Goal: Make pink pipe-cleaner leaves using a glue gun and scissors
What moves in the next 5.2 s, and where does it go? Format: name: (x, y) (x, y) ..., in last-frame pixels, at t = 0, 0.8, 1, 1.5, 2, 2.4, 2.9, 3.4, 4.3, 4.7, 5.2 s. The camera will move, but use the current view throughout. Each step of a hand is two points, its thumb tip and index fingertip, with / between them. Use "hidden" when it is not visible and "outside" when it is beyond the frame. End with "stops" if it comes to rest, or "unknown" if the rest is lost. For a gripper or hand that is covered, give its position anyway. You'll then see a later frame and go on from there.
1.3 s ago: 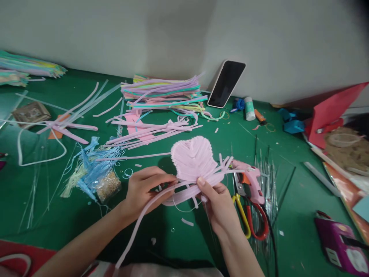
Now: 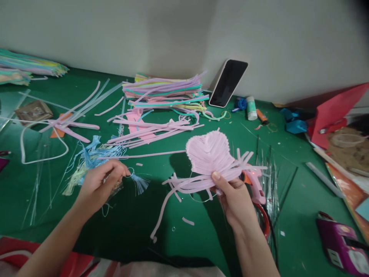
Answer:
pink pipe-cleaner leaf on a wire frame: (209, 167) (198, 170) (195, 171) (190, 173) (189, 173) (187, 174) (188, 171) (184, 168) (185, 166) (186, 166) (190, 165)
left hand: (123, 169)/(125, 178) (175, 180)/(178, 184) (177, 177)/(179, 181) (177, 198)/(176, 213) (185, 194)/(187, 197) (179, 201)/(178, 201) (181, 186)/(175, 190) (169, 182)/(162, 189) (168, 178)/(164, 182) (169, 177)/(164, 182) (165, 191)/(160, 199)
right hand: (211, 173)/(212, 174) (201, 177)/(202, 184) (200, 178)/(200, 184) (197, 179)/(197, 185) (195, 179)/(196, 185) (192, 180)/(195, 187) (193, 178)/(194, 183) (218, 172)/(202, 167) (211, 164)/(207, 170) (199, 170)/(195, 170) (198, 172)/(195, 173)

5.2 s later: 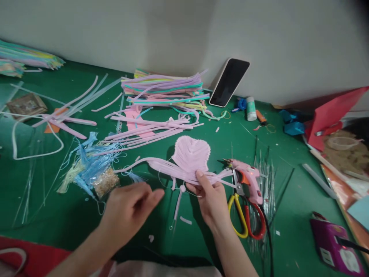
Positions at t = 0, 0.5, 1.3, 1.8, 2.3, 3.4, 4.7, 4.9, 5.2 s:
pink pipe-cleaner leaf on a wire frame: (189, 164) (183, 171) (199, 171) (196, 171) (187, 166) (192, 172) (196, 171) (198, 176) (198, 175)
left hand: (162, 189)/(157, 197) (184, 184)/(180, 176) (189, 179)/(187, 170) (188, 181)/(188, 167) (181, 175)/(178, 166) (184, 177)/(180, 176) (189, 178)/(184, 174) (192, 188)/(187, 180) (190, 188)/(185, 183)
right hand: (197, 171)/(193, 172) (189, 181)/(188, 185) (200, 196)/(195, 191) (189, 192)/(188, 188) (202, 189)/(205, 192) (196, 195)/(193, 201) (201, 190)/(195, 183) (190, 188)/(188, 171) (189, 187)/(185, 175)

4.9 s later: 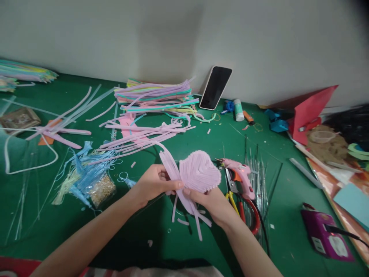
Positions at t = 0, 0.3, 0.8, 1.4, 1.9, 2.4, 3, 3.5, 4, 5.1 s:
pink pipe-cleaner leaf on a wire frame: (191, 177) (191, 177) (189, 173) (190, 175) (190, 174) (189, 174) (184, 170) (186, 173) (187, 174) (185, 171)
left hand: (186, 189)/(181, 182) (184, 189)/(179, 185) (181, 180)/(176, 180) (184, 185)/(178, 183) (184, 182)/(177, 181) (182, 182)/(176, 181) (179, 179)/(173, 177) (179, 179)/(174, 179) (180, 182)/(175, 180) (179, 179)/(174, 176)
right hand: (184, 189)/(182, 173) (183, 188)/(180, 177) (187, 190)/(189, 193) (184, 185)/(183, 175) (183, 187)/(181, 183) (185, 199)/(184, 199) (189, 202)/(180, 198) (191, 204)/(191, 211) (188, 205)/(186, 212) (189, 190)/(195, 199)

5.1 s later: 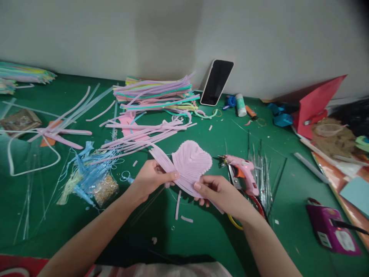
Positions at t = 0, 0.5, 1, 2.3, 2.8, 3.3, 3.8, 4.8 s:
pink pipe-cleaner leaf on a wire frame: (187, 168) (186, 167) (186, 167) (187, 171) (186, 169) (182, 160) (183, 162) (176, 148)
left hand: (181, 177)/(176, 174) (181, 176)/(175, 173) (181, 178)/(176, 176) (174, 159)/(175, 166) (176, 157)/(177, 161) (170, 152)/(172, 153) (171, 154)/(172, 157) (163, 144)/(166, 145)
right hand: (191, 188)/(198, 196) (192, 196)/(197, 189) (195, 189)/(196, 189) (197, 196)/(203, 196) (195, 194)/(202, 194) (199, 182)/(198, 180) (203, 175)/(201, 175) (200, 183)/(199, 184)

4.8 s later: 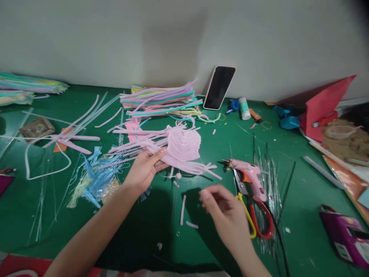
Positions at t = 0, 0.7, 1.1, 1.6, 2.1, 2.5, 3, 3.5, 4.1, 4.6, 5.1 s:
pink pipe-cleaner leaf on a wire frame: (181, 153) (186, 161) (191, 161) (190, 162) (192, 161) (194, 159) (184, 159) (183, 159) (191, 157) (194, 157) (188, 156)
left hand: (168, 150)/(170, 150) (166, 160)/(176, 162) (179, 191)/(180, 189) (177, 191)/(179, 194) (181, 192)/(182, 186) (178, 188)/(179, 188) (176, 188)/(176, 188) (175, 187)/(174, 189) (171, 189)/(173, 186) (171, 187)/(176, 184) (171, 188)/(176, 181)
right hand: (206, 188)/(204, 189) (186, 184)/(184, 181) (191, 184)/(191, 179) (189, 187)/(189, 183) (190, 186)/(191, 182) (186, 187)/(189, 181) (178, 182)/(178, 184) (176, 182)/(177, 186) (176, 182)/(177, 186) (184, 180)/(177, 174) (182, 181)/(172, 180)

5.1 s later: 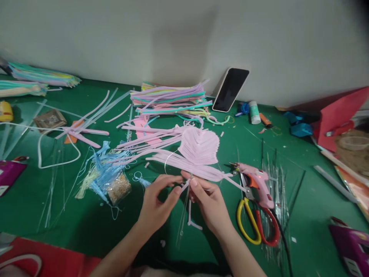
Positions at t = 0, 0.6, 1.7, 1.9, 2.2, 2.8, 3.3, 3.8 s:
pink pipe-cleaner leaf on a wire frame: (197, 155) (185, 164) (182, 168) (183, 169) (193, 175) (200, 187) (202, 187) (201, 189)
left hand: (179, 186)/(184, 180) (166, 166)/(173, 165) (173, 172)/(175, 172) (172, 171)/(174, 169) (177, 182)/(182, 173) (193, 201)/(193, 196) (195, 203)/(195, 200) (196, 199)/(192, 198)
right hand: (191, 180)/(180, 178) (210, 177)/(202, 173) (230, 179)/(233, 167) (212, 185)/(208, 180) (208, 203)/(204, 200) (215, 192)/(214, 200) (216, 192)/(215, 199) (215, 195)/(213, 202)

